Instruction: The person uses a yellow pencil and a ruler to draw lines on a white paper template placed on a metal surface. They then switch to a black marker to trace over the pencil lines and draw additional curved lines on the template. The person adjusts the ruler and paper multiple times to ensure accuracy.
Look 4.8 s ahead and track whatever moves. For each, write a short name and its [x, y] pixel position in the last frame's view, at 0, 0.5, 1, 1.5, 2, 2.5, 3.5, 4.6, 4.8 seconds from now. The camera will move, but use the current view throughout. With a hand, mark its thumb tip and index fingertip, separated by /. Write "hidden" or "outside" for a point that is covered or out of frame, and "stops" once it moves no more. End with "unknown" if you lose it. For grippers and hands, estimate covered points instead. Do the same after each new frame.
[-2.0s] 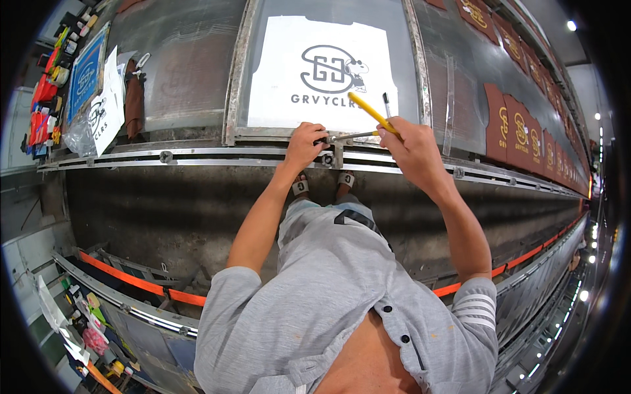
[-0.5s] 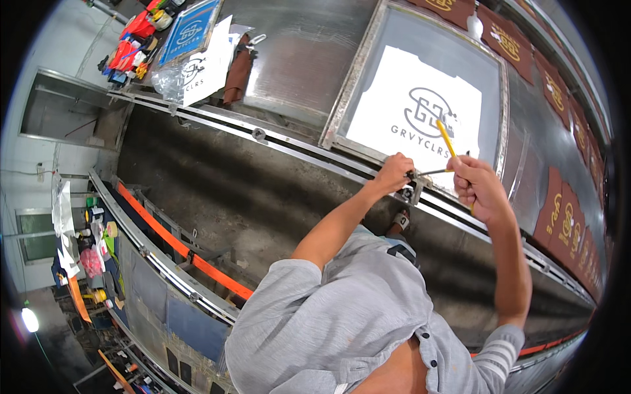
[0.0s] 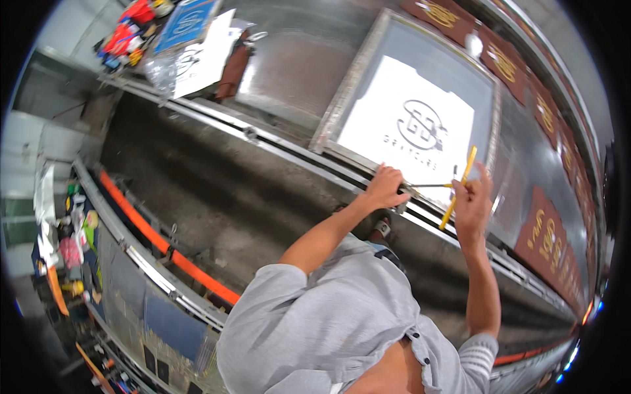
yellow T-handle wrench: [455, 186] [421, 176] [439, 179] [438, 176] [431, 168] [442, 178] [422, 162] [429, 177] [423, 177]
left hand: [405, 197]/[400, 182] [397, 211]/[393, 173] [393, 211]/[393, 177] [394, 213]/[392, 169] [396, 213]/[393, 171] [398, 211]/[394, 174] [395, 207]/[391, 170] [392, 215]/[389, 172] [392, 215]/[393, 181]
right hand: [460, 183]/[469, 167] [429, 179]/[437, 174] [456, 166]/[443, 172] [446, 180]/[441, 159] [428, 171]/[436, 172] [452, 163]/[442, 171] [420, 171]/[424, 170] [434, 183]/[431, 163] [423, 189]/[427, 172]

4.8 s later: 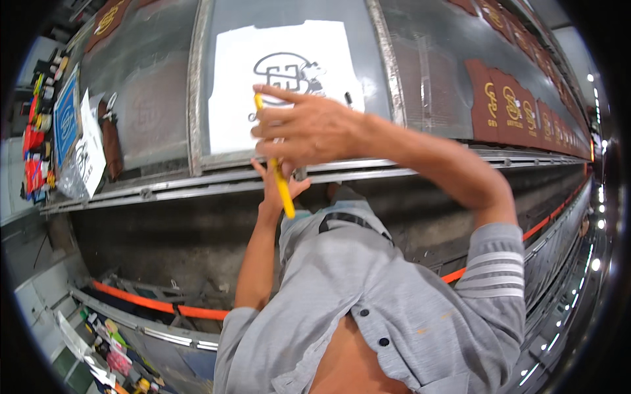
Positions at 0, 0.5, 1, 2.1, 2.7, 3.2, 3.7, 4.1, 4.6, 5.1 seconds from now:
yellow T-handle wrench: [273, 158] [266, 155] [281, 158] [298, 155] [305, 153] [374, 175] [340, 159] [344, 196] [342, 175] [334, 144]
left hand: [310, 180]/[292, 147] [299, 184]/[286, 161] [213, 143]/[206, 128] [316, 104]/[335, 107] [340, 90]/[357, 83] [167, 125]/[179, 122] [382, 94]/[380, 92] [399, 175]/[400, 175] [404, 146]/[411, 151] [284, 145]/[285, 116]
right hand: [283, 169]/[274, 150] [269, 156]/[290, 142] [280, 187]/[279, 174] [276, 163]/[281, 161] [286, 151]/[288, 151] [358, 167]/[352, 165] [323, 153]/[320, 154] [328, 172]/[329, 166] [339, 189]/[344, 161] [331, 147]/[357, 153]

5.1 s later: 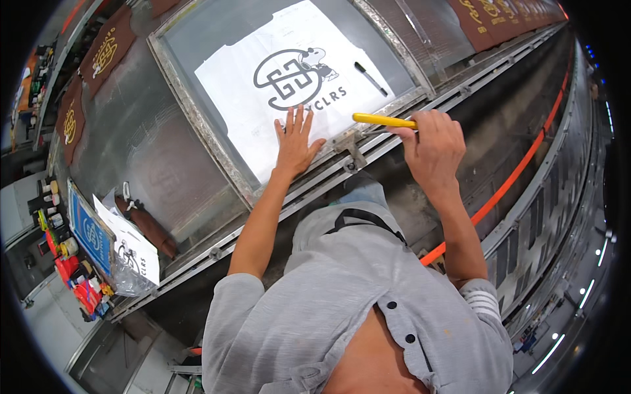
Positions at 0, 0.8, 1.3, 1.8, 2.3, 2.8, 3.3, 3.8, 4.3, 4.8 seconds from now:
yellow T-handle wrench: [392, 123] [414, 122] [414, 121] [417, 125] [412, 133] [411, 167] [371, 159] [394, 155] [414, 158] [409, 132]
left hand: [324, 139]/[310, 112] [423, 103]/[435, 90] [436, 89]/[443, 83] [440, 101]/[443, 103] [457, 83]/[457, 72] [242, 118]/[257, 112] [398, 83]/[390, 70] [318, 56]/[308, 46] [263, 117]/[273, 112] [429, 80]/[415, 76]
right hand: [393, 127]/[416, 122] [401, 155]/[396, 148] [398, 142]/[393, 143] [395, 136]/[389, 132] [394, 121]/[386, 123] [394, 155]/[389, 155] [356, 163]/[355, 164] [378, 144]/[374, 146] [403, 154]/[401, 153] [392, 152]/[388, 149]

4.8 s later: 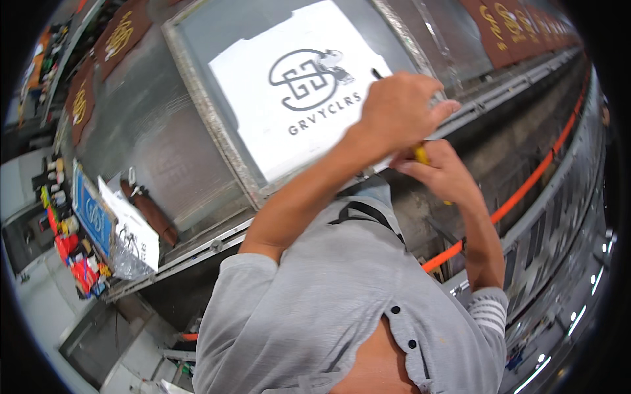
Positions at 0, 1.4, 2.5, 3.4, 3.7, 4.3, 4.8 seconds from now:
yellow T-handle wrench: [420, 156] [153, 145] [157, 166] stops
stained clear ruler: [436, 34] [436, 34] [444, 24] [306, 63] [303, 58] [298, 36] [289, 48]
black marker: [379, 76] [379, 76] [379, 76] [379, 76] [392, 62] [364, 54] [361, 39]
left hand: [445, 100]/[432, 93] [189, 170]/[190, 169] [336, 122]/[308, 110] [311, 90]/[274, 91] [317, 88]/[272, 103] [309, 87]/[262, 93] [311, 81]/[263, 92]
right hand: [400, 168]/[396, 164] [405, 103]/[398, 109] [469, 80]/[471, 75] [388, 89]/[394, 81] [401, 84]/[399, 81] [376, 81]/[375, 79] [374, 56]/[373, 53]

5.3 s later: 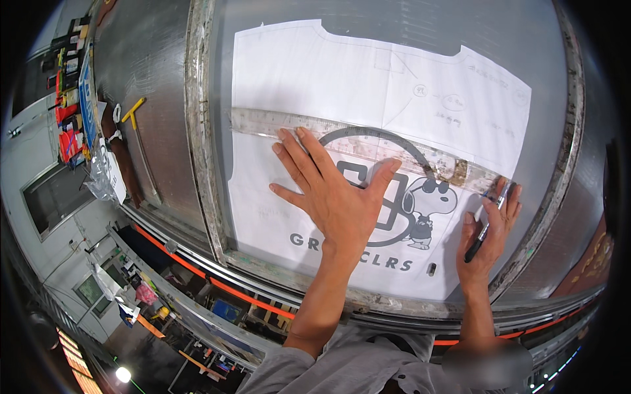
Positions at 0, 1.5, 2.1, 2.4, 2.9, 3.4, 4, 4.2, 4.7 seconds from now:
stained clear ruler: [375, 148] [376, 145] [382, 147] [426, 148] [426, 146] [414, 145] [373, 145] [374, 145] [390, 145]
right hand: [472, 213]/[487, 199] [471, 211]/[488, 193] [473, 212]/[489, 192] [461, 219]/[477, 204] [465, 218]/[479, 202] [463, 218]/[474, 206] [473, 216]/[484, 199] stops

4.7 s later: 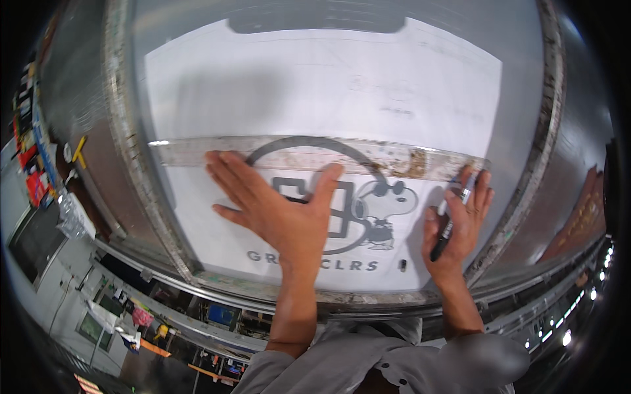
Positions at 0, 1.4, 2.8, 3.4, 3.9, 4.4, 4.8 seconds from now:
stained clear ruler: [325, 155] [310, 152] [292, 152] [337, 156] [338, 157] [335, 165] [326, 133]
black marker: [453, 219] [451, 147] [399, 137] [489, 161] [494, 163] [487, 201] [424, 264]
left hand: [333, 171]/[224, 153] [333, 167]/[230, 151] [346, 169]/[233, 150] [324, 168]/[220, 152] [313, 167]/[221, 151] [319, 178]/[221, 154] [337, 151]/[261, 75]
right hand: [435, 208]/[448, 192] [410, 145]/[411, 130] [367, 140]/[376, 136] [460, 157]/[465, 153] [468, 161]/[475, 157] [466, 195]/[470, 170] [403, 265]/[412, 247]

